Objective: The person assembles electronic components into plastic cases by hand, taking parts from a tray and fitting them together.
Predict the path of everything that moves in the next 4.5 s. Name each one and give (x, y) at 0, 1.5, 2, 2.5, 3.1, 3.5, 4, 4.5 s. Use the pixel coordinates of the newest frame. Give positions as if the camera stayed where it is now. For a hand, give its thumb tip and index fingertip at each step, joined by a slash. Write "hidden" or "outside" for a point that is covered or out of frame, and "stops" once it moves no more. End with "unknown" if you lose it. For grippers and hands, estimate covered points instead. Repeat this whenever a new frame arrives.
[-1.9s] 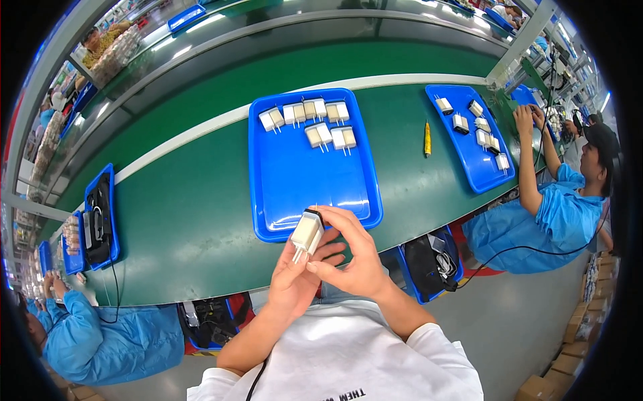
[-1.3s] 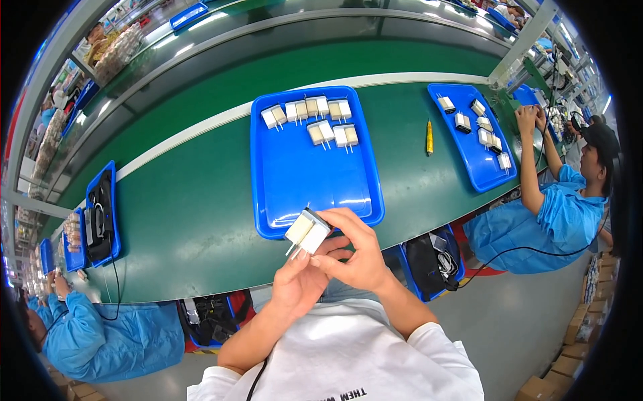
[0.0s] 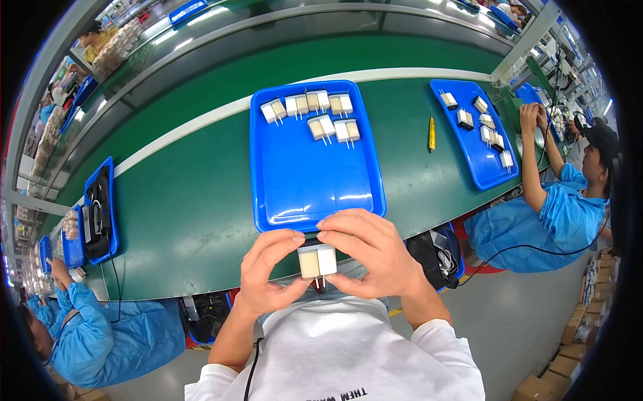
white and beige plug charger: (316, 260) (323, 210) (294, 146) (291, 130) (297, 130) stops
white and beige plug charger: (506, 158) (506, 158) (506, 158) (506, 158) (498, 159) (451, 175) (336, 232) (326, 242)
left hand: (306, 273)/(299, 241) (317, 242)/(298, 197) (302, 162)/(274, 138) (289, 144)/(271, 124) (264, 174)/(257, 155) (312, 218)/(306, 192) (325, 253)/(320, 211) (315, 261)/(311, 222)
right hand: (333, 270)/(324, 237) (331, 224)/(331, 210) (365, 194)/(373, 173) (444, 183)/(448, 175) (496, 164)/(506, 161) (454, 192)/(454, 167) (363, 237)/(337, 216) (343, 256)/(336, 213)

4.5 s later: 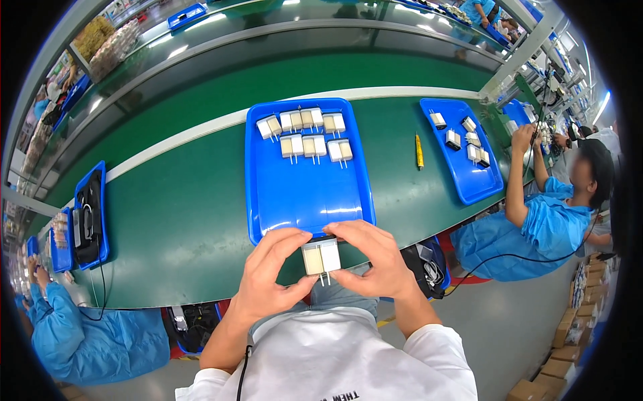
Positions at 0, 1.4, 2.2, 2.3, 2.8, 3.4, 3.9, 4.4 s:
white and beige plug charger: (320, 256) (306, 257) (304, 255) (305, 255) (305, 252) (301, 255) (306, 233) (291, 253)
left hand: (309, 273)/(307, 237) (306, 267)/(298, 247) (298, 263)/(299, 247) (294, 263)/(301, 246) (289, 263)/(301, 246) (303, 262)/(295, 235) (299, 256)/(272, 229) (283, 256)/(279, 232)
right hand: (336, 269)/(331, 228) (336, 266)/(328, 249) (328, 263)/(323, 253) (319, 267)/(312, 255) (315, 265)/(315, 260) (331, 245)/(330, 226) (312, 248)/(319, 234) (319, 268)/(317, 240)

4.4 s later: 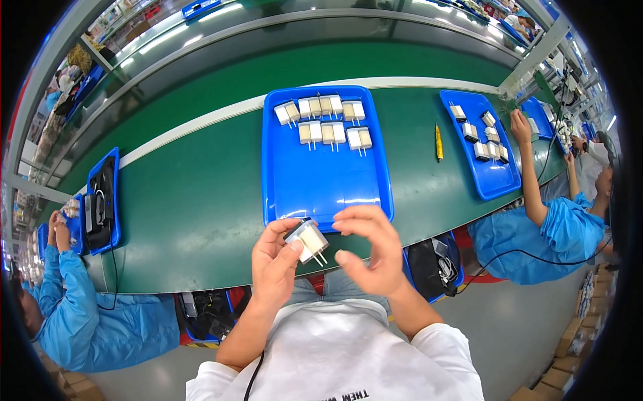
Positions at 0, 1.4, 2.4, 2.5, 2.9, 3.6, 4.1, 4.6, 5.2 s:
white and beige plug charger: (306, 241) (323, 266) (318, 253) (322, 252) (313, 232) (284, 249) (285, 159) (293, 140) (288, 139)
left hand: (298, 243)/(295, 219) (317, 280)/(307, 246) (314, 270)/(295, 236) (316, 270)/(302, 236) (320, 261)/(287, 217) (254, 264)/(302, 227) (291, 166)/(271, 148) (295, 155)/(273, 134) (258, 186)/(250, 168)
right hand: (334, 257)/(334, 228) (334, 275)/(332, 242) (341, 270)/(341, 230) (333, 270)/(331, 240) (321, 249)/(328, 228) (373, 225)/(379, 209) (398, 199)/(398, 193) (398, 199)/(397, 193) (477, 155)/(491, 155)

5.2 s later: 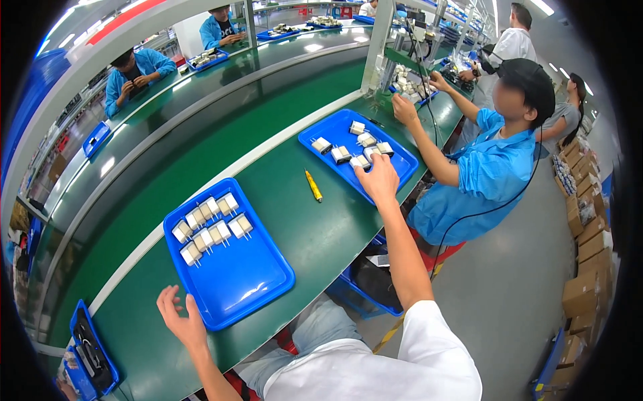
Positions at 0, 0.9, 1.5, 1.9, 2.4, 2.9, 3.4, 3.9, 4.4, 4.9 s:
white and beige plug charger: (360, 162) (264, 322) (255, 329) (252, 331) (256, 332) (250, 325) stops
left hand: (189, 299)/(176, 288) (252, 332)/(245, 297) (263, 348)/(241, 328) (248, 344)/(239, 333) (250, 349)/(241, 344) (251, 337)/(239, 331) (251, 338)/(245, 336) (249, 337)/(239, 328) (247, 335)/(241, 331) (246, 335)/(235, 323)
right hand: (358, 168)/(373, 158) (282, 319)/(252, 309) (264, 336)/(247, 313) (264, 334)/(248, 322) (267, 335)/(251, 324) (263, 325)/(247, 318) (264, 324)/(247, 320) (261, 322)/(248, 316) (262, 323)/(249, 317) (260, 328)/(250, 313)

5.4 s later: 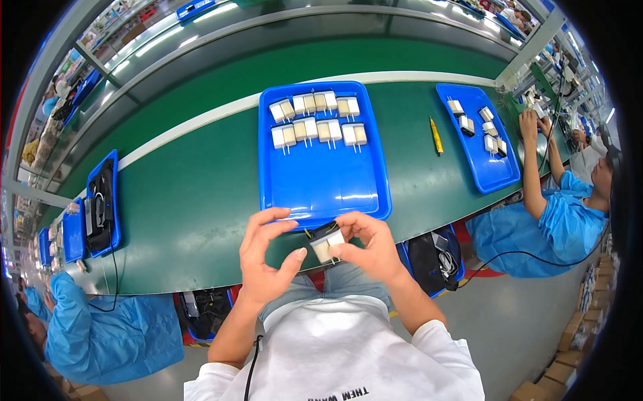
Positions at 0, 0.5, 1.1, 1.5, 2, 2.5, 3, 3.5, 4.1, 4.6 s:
white and beige plug charger: (328, 244) (318, 237) (321, 249) (321, 259) (322, 266) (321, 261) (318, 249) (321, 251) (315, 250) (313, 260)
left hand: (303, 251)/(293, 223) (316, 258)/(299, 221) (312, 266)/(299, 228) (312, 274)/(307, 239) (311, 276)/(307, 247) (310, 272)/(308, 242) (318, 268)/(293, 229) (309, 269)/(307, 230) (308, 272)/(289, 230) (308, 277)/(294, 240)
right hand: (330, 251)/(331, 227) (332, 240)/(328, 227) (335, 266)/(329, 226) (333, 273)/(329, 237) (331, 275)/(330, 244) (332, 270)/(330, 241) (337, 277)/(339, 209) (325, 270)/(319, 229) (329, 275)/(326, 225) (328, 273)/(321, 238)

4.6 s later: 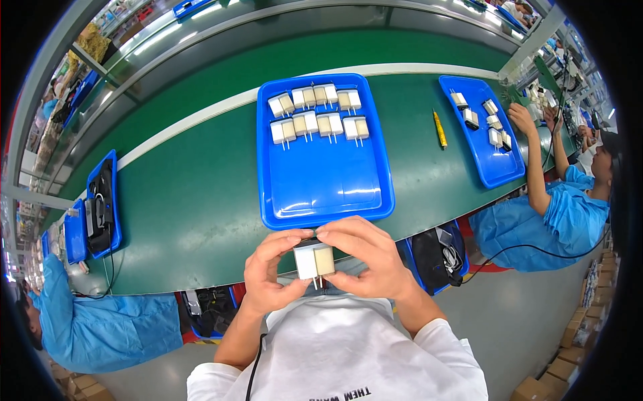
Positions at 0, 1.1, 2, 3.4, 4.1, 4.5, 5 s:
white and beige plug charger: (313, 260) (321, 204) (347, 83) stops
white and beige plug charger: (495, 137) (495, 137) (495, 137) (422, 178) (316, 252) (315, 265) (314, 264)
left hand: (310, 276)/(295, 238) (318, 227)/(311, 197) (271, 238)/(259, 219) (286, 255)/(265, 222) (315, 269)/(296, 226) (315, 280)/(302, 238) (313, 273)/(305, 239)
right hand: (330, 271)/(322, 236) (319, 223)/(331, 180) (351, 92)/(367, 81) (412, 199)/(433, 171) (345, 267)/(353, 208) (335, 283)/(330, 233) (335, 270)/(330, 235)

